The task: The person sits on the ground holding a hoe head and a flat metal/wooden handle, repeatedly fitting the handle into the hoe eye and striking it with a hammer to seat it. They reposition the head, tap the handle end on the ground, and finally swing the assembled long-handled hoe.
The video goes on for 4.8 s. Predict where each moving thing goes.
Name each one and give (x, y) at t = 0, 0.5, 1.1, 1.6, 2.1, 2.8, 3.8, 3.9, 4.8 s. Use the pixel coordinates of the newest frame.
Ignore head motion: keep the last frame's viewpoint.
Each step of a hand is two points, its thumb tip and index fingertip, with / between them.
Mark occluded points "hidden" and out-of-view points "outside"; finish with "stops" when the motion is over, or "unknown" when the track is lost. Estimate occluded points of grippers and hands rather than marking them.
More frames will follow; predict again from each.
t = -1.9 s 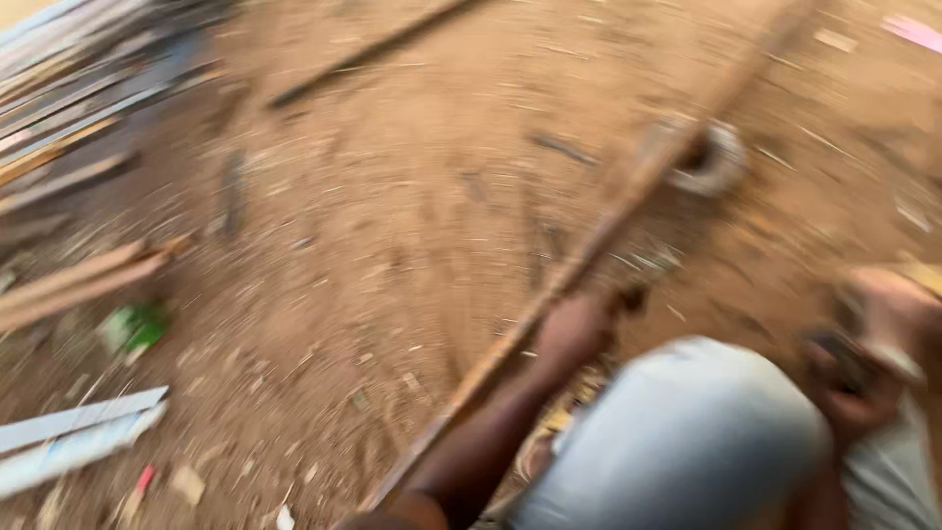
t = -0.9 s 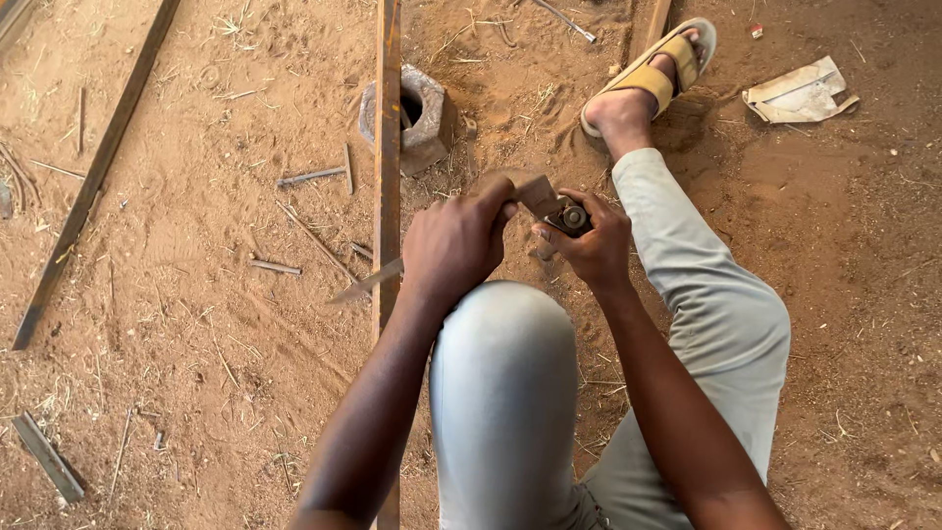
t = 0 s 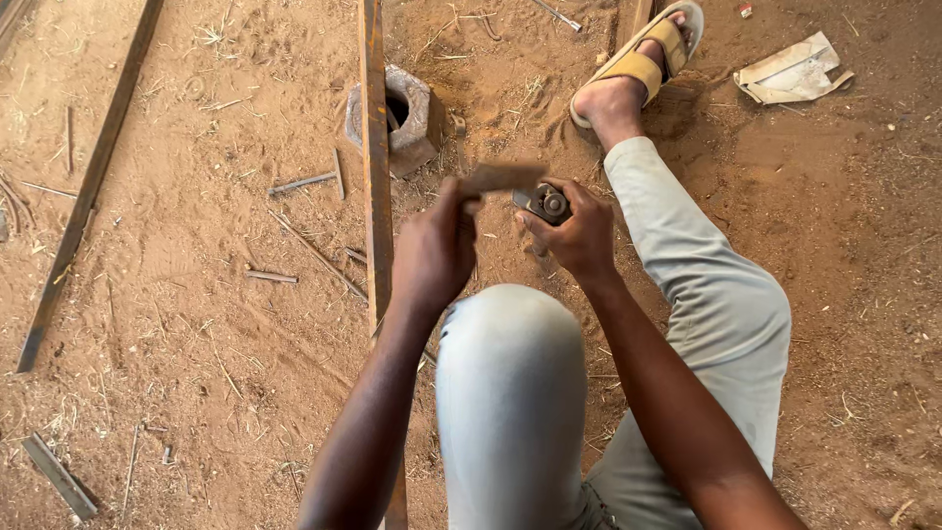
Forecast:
metal try square: (489, 180) (473, 196) (471, 213) (468, 204) (465, 215) (472, 216) (458, 219) (461, 213) (443, 223)
hammer with dark steel head: (546, 200) (524, 207) (533, 204) (525, 206) (524, 207) (534, 205) (528, 214) (524, 215) (516, 212)
left hand: (473, 202)/(467, 194) (462, 224)/(456, 212) (463, 247)/(458, 237) (461, 237)/(457, 218) (459, 238)/(454, 223) (457, 239)/(458, 233) (448, 241)/(451, 236) (450, 241)/(453, 236) (434, 247)/(433, 235)
right hand: (522, 216)/(546, 184) (505, 216)/(524, 189) (514, 216)/(531, 189) (505, 216)/(523, 193) (501, 220)/(519, 192) (513, 221)/(526, 193) (505, 234)/(524, 209) (503, 232)/(520, 206) (496, 231)/(512, 200)

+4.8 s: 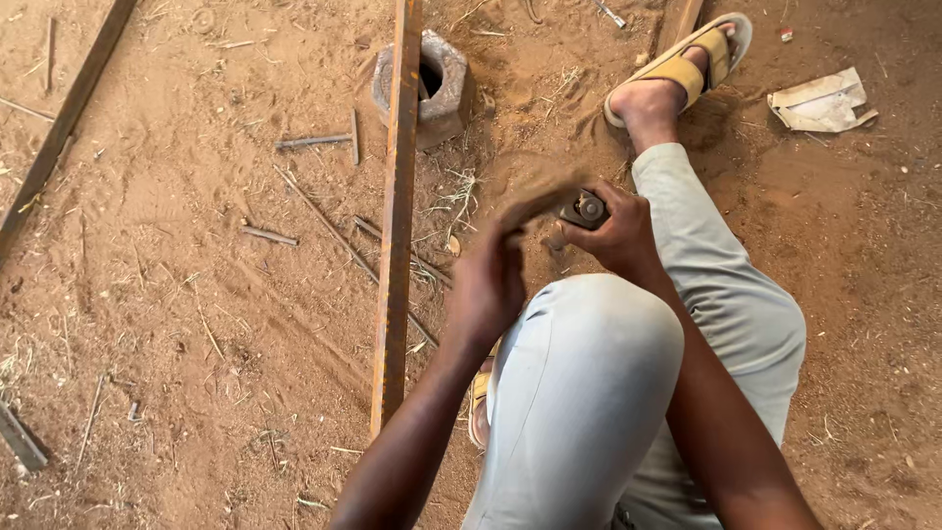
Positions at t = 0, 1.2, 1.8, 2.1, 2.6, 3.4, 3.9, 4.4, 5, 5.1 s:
metal try square: (524, 211) (519, 201) (535, 202) (498, 219) (467, 271) (535, 190) (519, 192) (534, 190) (525, 193) (527, 183)
hammer with dark steel head: (583, 209) (582, 205) (587, 208) (582, 203) (590, 203) (562, 215) (553, 212) stops
left hand: (510, 235)/(510, 222) (513, 231)/(513, 220) (524, 221)/(521, 214) (488, 243)/(490, 251) (486, 291)/(471, 268) (523, 234)/(528, 210) (519, 236)/(520, 203) (525, 242)/(529, 204) (511, 247)/(530, 204) (511, 245)/(525, 201)
right hand: (560, 226)/(579, 196) (560, 221)/(580, 192) (559, 223)/(581, 202) (567, 223)/(583, 192) (574, 221)/(592, 191) (542, 226)/(561, 193) (535, 223)/(551, 189) (532, 232)/(549, 195) stops

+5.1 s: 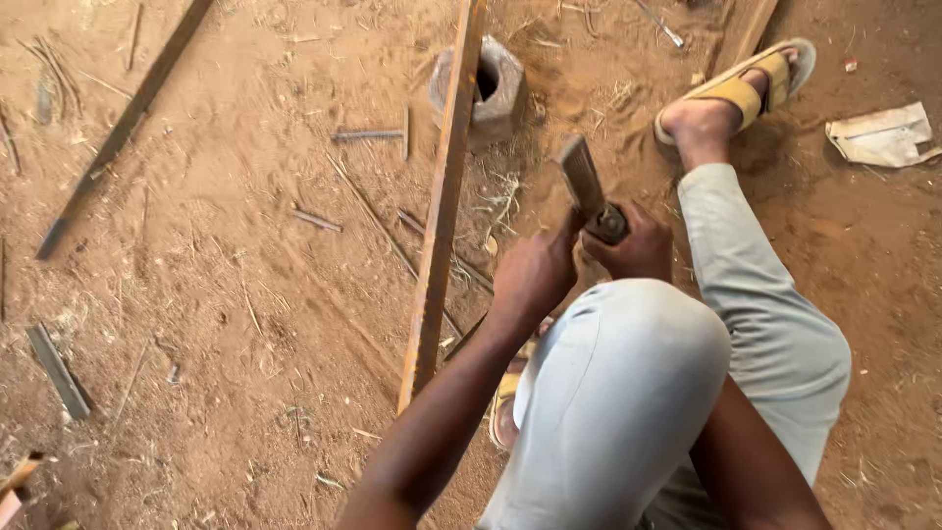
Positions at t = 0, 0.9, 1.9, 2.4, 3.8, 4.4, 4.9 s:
metal try square: (586, 188) (576, 184) (537, 226) (501, 337) (458, 324) stops
hammer with dark steel head: (608, 222) (601, 220) (605, 224) (641, 221) (629, 184) stops
left hand: (564, 248)/(582, 206) (565, 241)/(569, 210) (545, 268)/(541, 246) (510, 348)/(492, 331) (510, 249)/(507, 231) (525, 250)/(520, 237) (524, 252)/(520, 240)
right hand: (580, 234)/(604, 205) (576, 228)/(597, 207) (590, 240)/(608, 205) (618, 241)/(636, 205) (608, 199)/(630, 178) stops

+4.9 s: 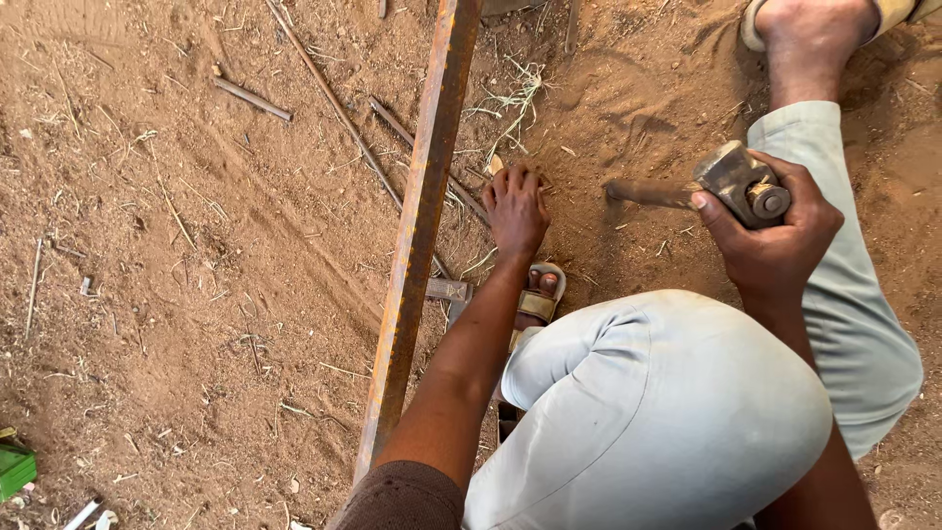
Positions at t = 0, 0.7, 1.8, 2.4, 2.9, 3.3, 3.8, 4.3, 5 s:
hammer with dark steel head: (740, 185) (735, 194) (739, 211) (737, 239) (724, 235) (752, 238) (759, 202) (763, 225) (730, 210)
small thin nail: hidden hidden (549, 209) (587, 194) (639, 173) (783, 215) hidden hidden hidden
left hand: (539, 196)/(537, 180) (537, 212)/(532, 205) (538, 214)/(537, 206) (553, 210)/(552, 206) (634, 171)/(631, 169) (763, 231)/(780, 207) (785, 184)/(761, 178) (775, 219)/(756, 208) (744, 215)/(752, 201)
right hand: (699, 199)/(745, 170) (692, 208)/(741, 175) (698, 218)/(748, 178) (701, 244)/(757, 202) (690, 245)/(740, 199) (709, 239)/(757, 190) (718, 211)/(758, 164) (719, 231)/(762, 183) (690, 227)/(723, 184)

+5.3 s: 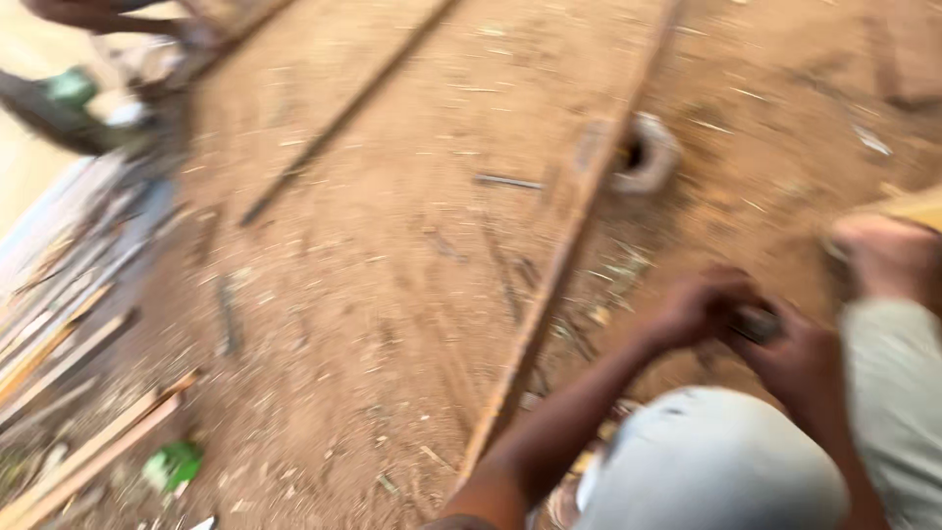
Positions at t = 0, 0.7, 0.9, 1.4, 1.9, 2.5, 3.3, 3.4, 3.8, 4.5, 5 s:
metal try square: (557, 386) (557, 386) (557, 386) (557, 386) (534, 444) (553, 442) (675, 332) (685, 331) (705, 329) (726, 329) (723, 325)
hammer with dark steel head: (754, 321) (765, 317) (764, 324) (749, 327) (729, 325) (725, 334) (742, 356) (748, 359) (750, 355) (760, 356) (762, 352)
left hand: (745, 315)/(762, 304) (762, 312)/(757, 302) (760, 316)/(753, 308) (727, 343)/(732, 316) (535, 477)/(511, 457) (562, 482)/(540, 459) (620, 400)/(620, 397) (631, 397)/(630, 394) (654, 394)/(647, 388) (669, 394)/(656, 394) (671, 386)/(658, 382)
right hand: (719, 330)/(746, 308) (732, 322)/(761, 303) (729, 327)/(760, 315) (721, 330)/(750, 319) (699, 340)/(725, 325) (695, 342)/(729, 320) (719, 349)/(745, 340) (720, 350)/(749, 344) (715, 356)/(769, 323) (725, 360)/(775, 331) (728, 358)/(768, 327)

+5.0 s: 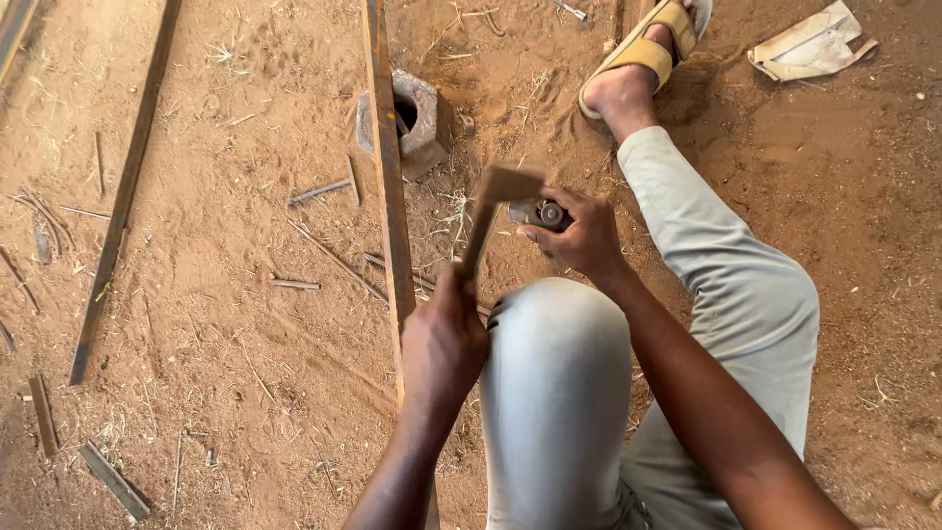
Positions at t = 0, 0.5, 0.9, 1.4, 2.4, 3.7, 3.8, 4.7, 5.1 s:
metal try square: (486, 211) (491, 217) (477, 216) (457, 218) (467, 222) (445, 219) (429, 215) (457, 230) (450, 226)
left hand: (470, 282)/(463, 285) (471, 286)/(465, 288) (462, 285)/(459, 284) (454, 292)/(452, 290) (462, 282)/(463, 284) (453, 282)/(463, 286) (449, 283)/(459, 287) (467, 288)/(474, 291) (463, 282)/(471, 290)

